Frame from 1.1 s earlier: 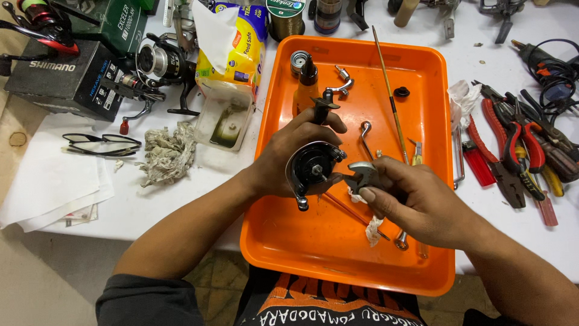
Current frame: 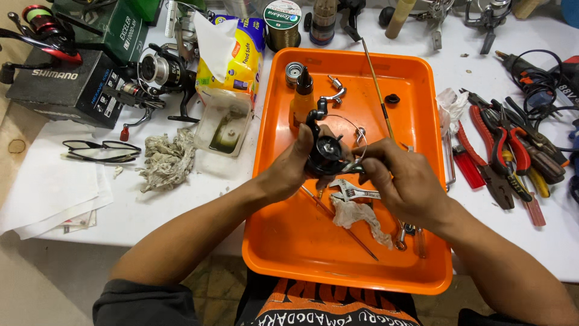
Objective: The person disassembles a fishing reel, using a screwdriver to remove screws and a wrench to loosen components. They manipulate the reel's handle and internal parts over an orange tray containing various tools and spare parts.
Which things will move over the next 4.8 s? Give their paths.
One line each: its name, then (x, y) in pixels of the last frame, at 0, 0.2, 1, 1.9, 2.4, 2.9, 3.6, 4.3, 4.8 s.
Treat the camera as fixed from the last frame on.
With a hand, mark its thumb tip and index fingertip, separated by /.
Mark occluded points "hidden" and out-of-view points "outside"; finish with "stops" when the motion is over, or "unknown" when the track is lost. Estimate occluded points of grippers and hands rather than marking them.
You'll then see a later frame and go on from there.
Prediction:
black spinning fishing reel: (327, 154) (329, 154) (324, 150) (339, 173) (338, 165) (344, 169) (334, 165) (322, 157) (319, 169)
silver adjustable wrench: (355, 193) (355, 193) (355, 193) (355, 193) (355, 193) (355, 193) (355, 193) (357, 198) (370, 175)
left hand: (304, 124)/(338, 151) (311, 124)/(347, 147) (349, 166)/(329, 129) (330, 213)/(359, 151) (322, 161)/(353, 130) (312, 149)/(341, 113) (326, 174)/(356, 138) (342, 185)/(344, 128) (341, 177)/(342, 147)
right hand: (367, 162)/(358, 159) (375, 155)/(360, 153) (361, 168)/(358, 169) (385, 166)/(371, 174) (390, 154)/(367, 164) (393, 156)/(363, 169) (382, 154)/(359, 164) (374, 208)/(366, 191) (384, 188)/(385, 176)

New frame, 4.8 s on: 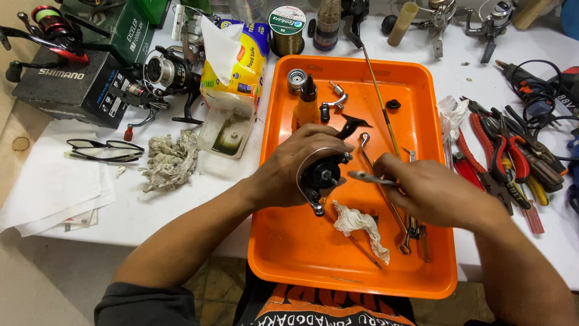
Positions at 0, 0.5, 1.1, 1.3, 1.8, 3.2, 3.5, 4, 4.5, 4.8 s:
black spinning fishing reel: (322, 172) (335, 184) (338, 186) (337, 187) (334, 186) (332, 186) (336, 183) (338, 186) stops
silver adjustable wrench: (372, 179) (370, 188) (366, 189) (364, 190) (362, 188) (363, 191) (361, 190) stops
left hand: (344, 180)/(346, 151) (341, 189)/(358, 166) (335, 193)/(363, 164) (337, 198)/(361, 166) (340, 199)/(358, 164) (339, 182)/(360, 165) (347, 182)/(356, 158) (340, 171)/(354, 158) (338, 164)/(357, 155) (339, 166)/(359, 157)
right hand: (385, 192)/(386, 180) (372, 204)/(380, 203) (367, 198)/(372, 204) (366, 195)/(373, 200) (364, 194)/(373, 202) (371, 202)/(373, 203) (361, 202)/(368, 209) (358, 201)/(375, 210) (358, 196)/(369, 203) (357, 199)/(365, 204)

